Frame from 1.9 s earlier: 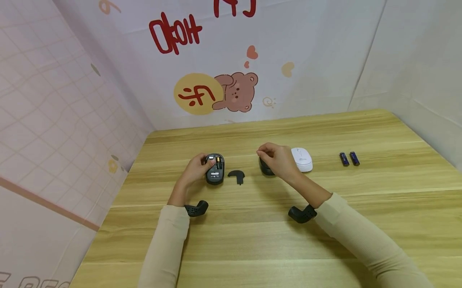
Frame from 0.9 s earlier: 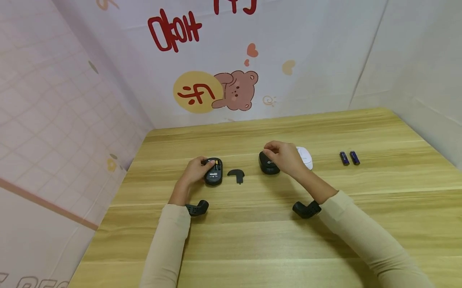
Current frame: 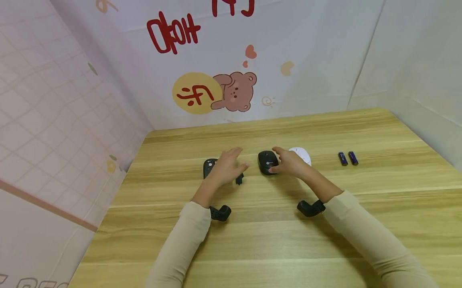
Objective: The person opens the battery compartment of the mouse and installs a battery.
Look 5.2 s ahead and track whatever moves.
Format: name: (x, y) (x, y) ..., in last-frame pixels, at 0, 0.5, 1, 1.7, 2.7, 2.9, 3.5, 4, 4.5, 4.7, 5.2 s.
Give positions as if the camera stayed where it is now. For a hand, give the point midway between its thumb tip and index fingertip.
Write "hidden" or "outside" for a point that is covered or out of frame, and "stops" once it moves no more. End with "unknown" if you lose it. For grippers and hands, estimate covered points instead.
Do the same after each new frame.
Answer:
left hand: (246, 156) (265, 165) (263, 165) (260, 154) (264, 150) (263, 149) (259, 146) stops
right hand: (272, 159) (271, 165) (273, 165) (269, 155) (271, 147) (270, 146) (264, 144) stops

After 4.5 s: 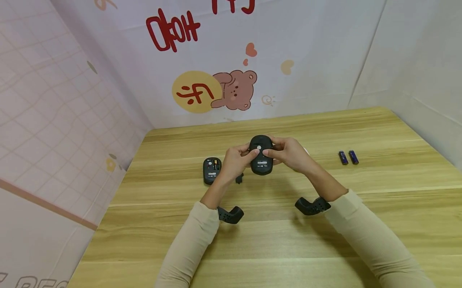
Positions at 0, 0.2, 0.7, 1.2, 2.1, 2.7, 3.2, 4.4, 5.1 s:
black wireless mouse: (261, 155) (261, 156) (261, 157) (262, 158) (262, 160) (259, 160) (246, 154) stops
black mouse battery cover: (263, 140) (263, 139) (262, 138) (264, 137) (265, 133) (273, 127) (275, 138) (272, 164) (272, 166)
left hand: (258, 146) (258, 147) (259, 148) (259, 149) (259, 151) (255, 151) (242, 145) (245, 144) (247, 144)
right hand: (265, 144) (265, 144) (264, 144) (264, 145) (266, 143) (272, 137) (275, 148) (276, 176) (278, 180)

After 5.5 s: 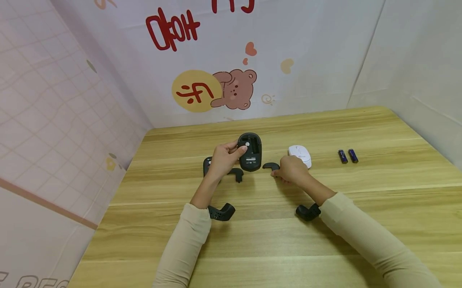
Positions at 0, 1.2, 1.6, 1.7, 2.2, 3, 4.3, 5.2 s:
blue AA battery: (343, 157) (343, 157) (343, 157) (343, 157) (343, 157) (342, 156) (316, 145) (296, 151)
right hand: (278, 178) (289, 163) (307, 156) (316, 153) (343, 149) (343, 156) (316, 147) (295, 153)

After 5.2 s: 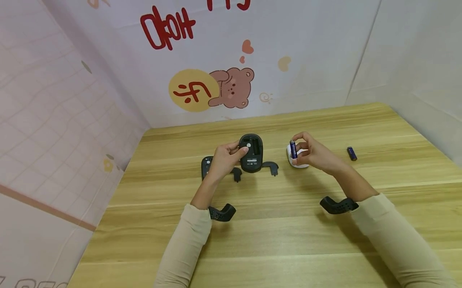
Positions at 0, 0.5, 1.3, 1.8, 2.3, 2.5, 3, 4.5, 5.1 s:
blue AA battery: (294, 150) (283, 149) (277, 150) (275, 149) (276, 145) (276, 145) (270, 145) (259, 147) (258, 146)
right hand: (293, 152) (282, 151) (276, 152) (274, 151) (274, 147) (274, 145) (267, 139) (256, 142) (256, 142)

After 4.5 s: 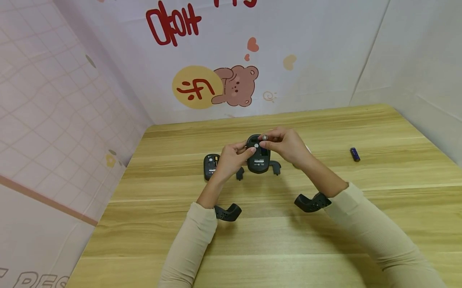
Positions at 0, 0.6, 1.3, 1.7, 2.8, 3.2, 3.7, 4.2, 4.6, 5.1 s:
blue AA battery: (264, 146) (263, 145) (262, 147) (263, 144) (264, 146) (264, 146) (265, 147) (265, 145) (262, 146) (259, 154)
left hand: (255, 143) (254, 143) (253, 142) (254, 140) (255, 141) (255, 142) (256, 142) (257, 142) (254, 144) (250, 152)
right hand: (261, 141) (260, 141) (260, 134) (260, 130) (261, 132) (260, 133) (261, 134) (265, 130) (277, 122) (287, 119)

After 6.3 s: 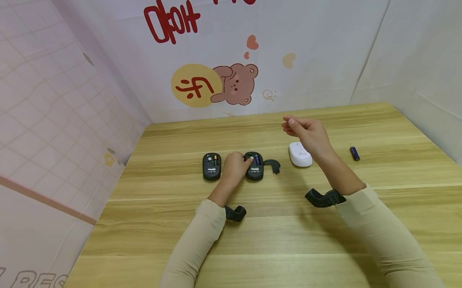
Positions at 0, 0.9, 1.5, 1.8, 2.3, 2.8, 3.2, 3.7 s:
black wireless mouse: (254, 166) (244, 165) stops
white wireless mouse: (300, 154) (300, 154) (300, 154) (293, 154) (294, 150) (289, 143) (283, 142) (275, 146)
left hand: (249, 163) (264, 143) (288, 157) (294, 160) (294, 155) (291, 144) (288, 142) (280, 143)
right hand: (288, 120) (305, 134) (307, 148) (305, 149) (307, 148) (299, 145) (296, 142) (289, 135)

